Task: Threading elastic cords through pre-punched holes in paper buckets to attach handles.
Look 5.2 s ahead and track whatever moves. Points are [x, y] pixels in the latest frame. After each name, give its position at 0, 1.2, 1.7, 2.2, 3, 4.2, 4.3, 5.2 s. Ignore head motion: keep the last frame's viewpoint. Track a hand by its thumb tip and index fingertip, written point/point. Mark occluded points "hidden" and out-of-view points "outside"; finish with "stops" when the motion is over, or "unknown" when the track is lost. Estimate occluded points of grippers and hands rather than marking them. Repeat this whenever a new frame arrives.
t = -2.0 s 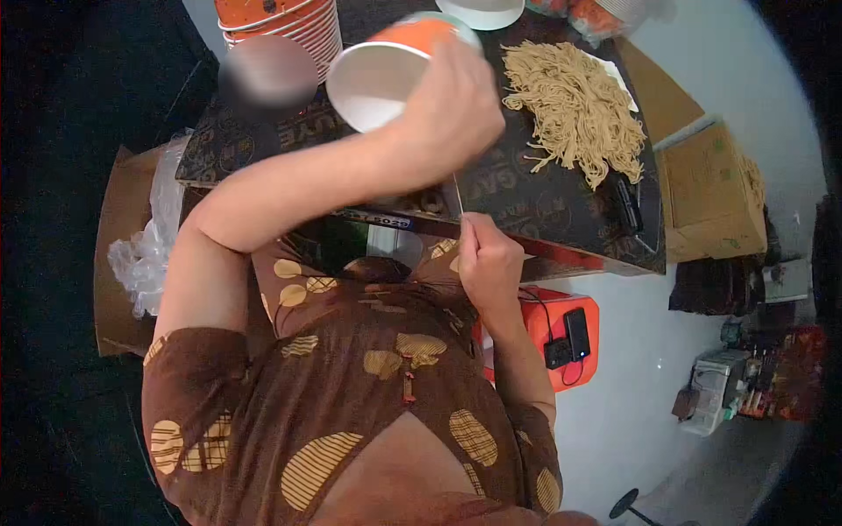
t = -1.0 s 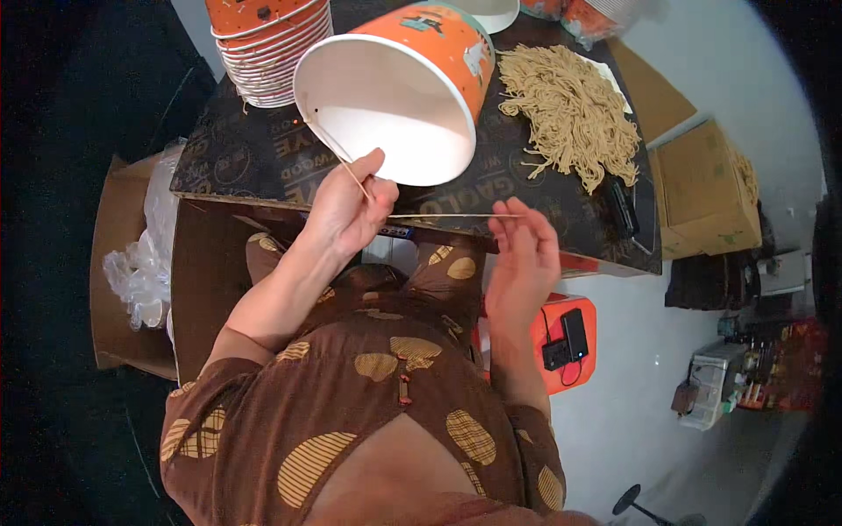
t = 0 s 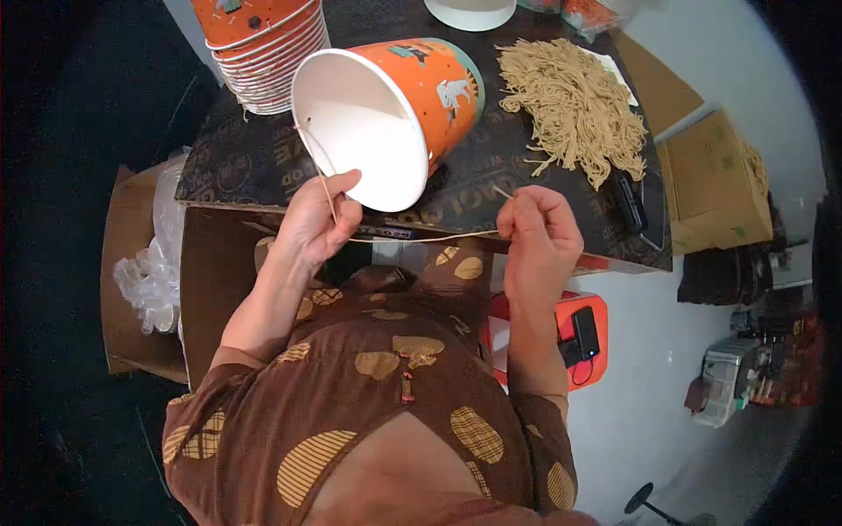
orange paper bucket: [384, 118] [403, 132] [415, 121] [409, 120] [402, 113] [426, 112] stops
tan elastic cord: [375, 241] [368, 248] [385, 221] [367, 246] [428, 197] [412, 225] stops
left hand: [350, 167]/[362, 185] [364, 172]/[380, 192] [362, 161]/[375, 173] [411, 247]/[423, 244] [450, 165]/[442, 171] [465, 180]/[466, 179] stops
right hand: [526, 200]/[520, 191] [467, 187]/[473, 173] [474, 170]/[500, 152] [475, 171]/[502, 147] [459, 173]/[469, 160] [478, 193]/[484, 193] [474, 194]/[480, 193] [481, 181]/[483, 173]

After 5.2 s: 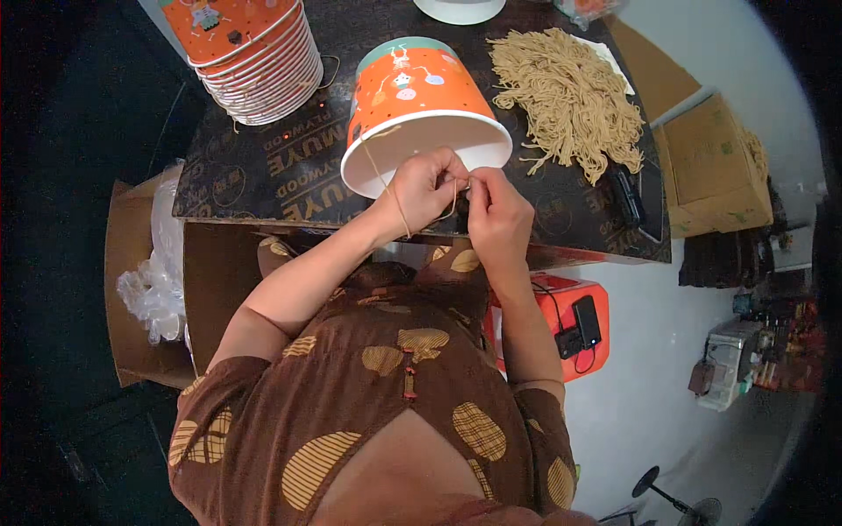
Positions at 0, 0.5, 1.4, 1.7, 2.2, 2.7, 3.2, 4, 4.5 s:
orange paper bucket: [422, 112] [432, 102] [418, 106] [422, 101] [429, 101] [430, 99] [410, 97] [414, 93] [413, 90]
tan elastic cord: [408, 231] [416, 212] [398, 224] [408, 232] [405, 224] [398, 221] [388, 210] [412, 202] [416, 199]
left hand: [458, 183]/[456, 182] [461, 180]/[458, 179] [450, 188]/[451, 182] [452, 184]/[466, 172] [450, 182]/[452, 174] [445, 174]/[449, 168] [436, 166]/[428, 172] [453, 165]/[450, 172] [451, 157]/[448, 167]
right hand: [476, 183]/[478, 175] [478, 190]/[474, 185] [461, 191]/[468, 182] [461, 191]/[466, 185] [472, 186]/[471, 161] [463, 178]/[465, 178] [463, 196]/[467, 184] [481, 175]/[481, 162] [468, 176]/[473, 177]

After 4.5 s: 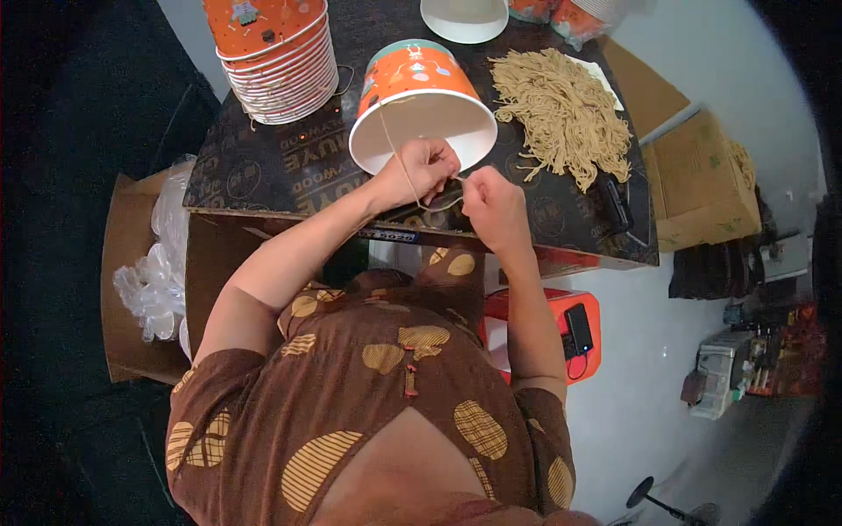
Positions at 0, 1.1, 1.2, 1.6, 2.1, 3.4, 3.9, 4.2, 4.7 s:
tan elastic cord: [420, 203] [442, 168] [443, 168] [444, 181] [454, 177] [439, 190] stops
left hand: [453, 164]/[451, 174] [454, 166]/[453, 165] [454, 166]/[453, 164] [456, 173]/[457, 168] [456, 162]/[453, 164] [450, 174]/[454, 168] [447, 177]/[445, 179] stops

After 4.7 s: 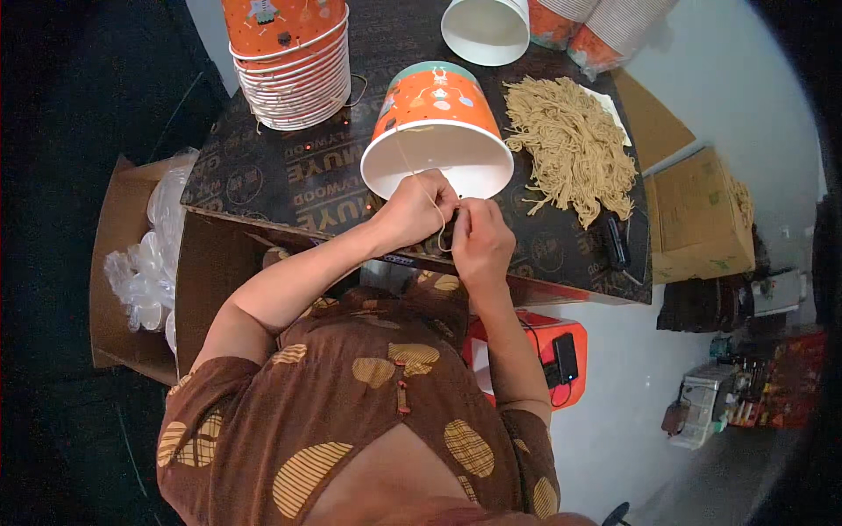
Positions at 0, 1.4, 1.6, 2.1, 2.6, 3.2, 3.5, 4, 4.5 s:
orange paper bucket: [435, 128] [431, 134] [436, 125] [320, 202] outside outside outside stops
tan elastic cord: [442, 221] [426, 215] [417, 207] hidden hidden hidden hidden hidden hidden
orange paper bucket: [485, 32] [485, 32] [485, 32] [485, 32] [485, 32] [485, 32] [492, 27] [480, 30] [471, 57]
short stack of nested paper buckets: [508, 5] [508, 5] [508, 5] [508, 5] [508, 5] [508, 5] outside outside [485, 5]
left hand: [450, 204]/[446, 207] [419, 205]/[417, 203] [381, 221]/[366, 232] [266, 226]/[236, 127] unknown
right hand: [462, 211]/[467, 206] [471, 206]/[487, 206] [473, 182]/[486, 185] [417, 241]/[425, 197] [528, 206]/[522, 193] [522, 215]/[512, 207] [516, 219]/[508, 213] [516, 221]/[505, 216] [521, 217]/[508, 213]

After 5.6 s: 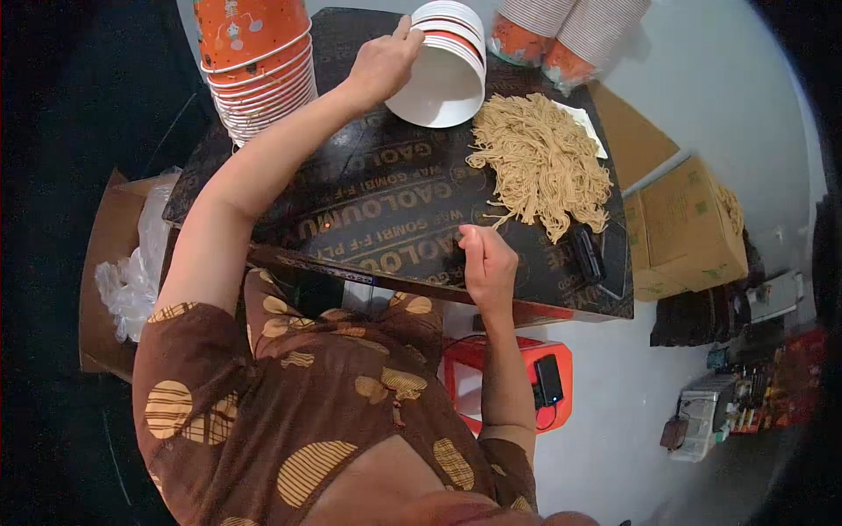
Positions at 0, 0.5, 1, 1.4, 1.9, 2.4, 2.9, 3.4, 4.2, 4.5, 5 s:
orange paper bucket: [435, 83] [443, 84] [435, 105] [415, 131] [378, 153] [404, 141] [404, 141] [404, 141] [406, 178] [424, 173] [426, 169]
short stack of nested paper buckets: [447, 26] [455, 31] [454, 53] [408, 73] stops
tan elastic cord: hidden hidden hidden [493, 217] [482, 215] [462, 246] [452, 248] [455, 256] [471, 224] [437, 218] [440, 230]
left hand: [404, 50]/[411, 38] [401, 59]/[428, 34] [396, 71]/[442, 51] [368, 89]/[437, 66] [334, 145]/[358, 100] [382, 290]/[384, 249] [396, 287]/[392, 278] [383, 208]/[347, 213] [404, 103]/[399, 92] [445, 102]/[435, 91] [393, 211]/[413, 100]
right hand: [474, 233]/[466, 229] [491, 232]/[481, 228] [527, 230]/[525, 221] [500, 217]/[499, 209] [431, 263]/[431, 255] [388, 304]/[395, 290] [405, 286]/[412, 269] [385, 321]/[377, 315] [473, 267]/[471, 236] [448, 240]/[436, 225] [454, 242]/[447, 228]

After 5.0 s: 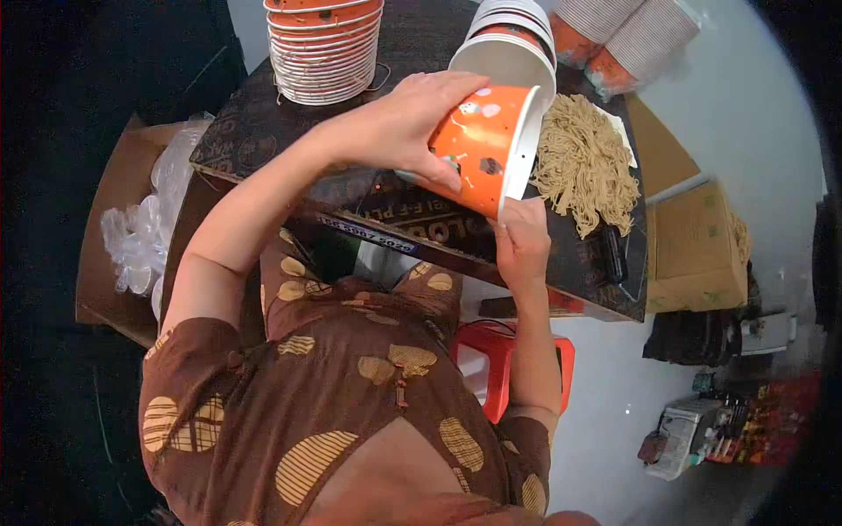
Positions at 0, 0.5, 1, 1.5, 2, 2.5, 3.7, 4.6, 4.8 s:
orange paper bucket: [480, 147] [474, 145] [476, 150] [485, 132] [474, 130] [469, 124] [489, 151] [466, 129] [467, 130]
tan elastic cord: [488, 208] [491, 220] [495, 234] [499, 210] [497, 209] [495, 207] [526, 206] [509, 184] [508, 183]
left hand: [450, 181]/[486, 78] [452, 189]/[484, 97] [451, 191]/[486, 100] [461, 180]/[484, 149] [467, 190]/[476, 171] [455, 180]/[457, 173] [461, 163]/[460, 153] [447, 160]/[448, 153] [442, 161]/[447, 154]
right hand: [496, 222]/[493, 207] [498, 215]/[496, 206] [523, 189]/[504, 177] [513, 183]/[503, 177] [484, 185]/[483, 188] [472, 186]/[479, 190] [541, 210]/[545, 198] [509, 198]/[509, 200] [509, 197]/[508, 199]

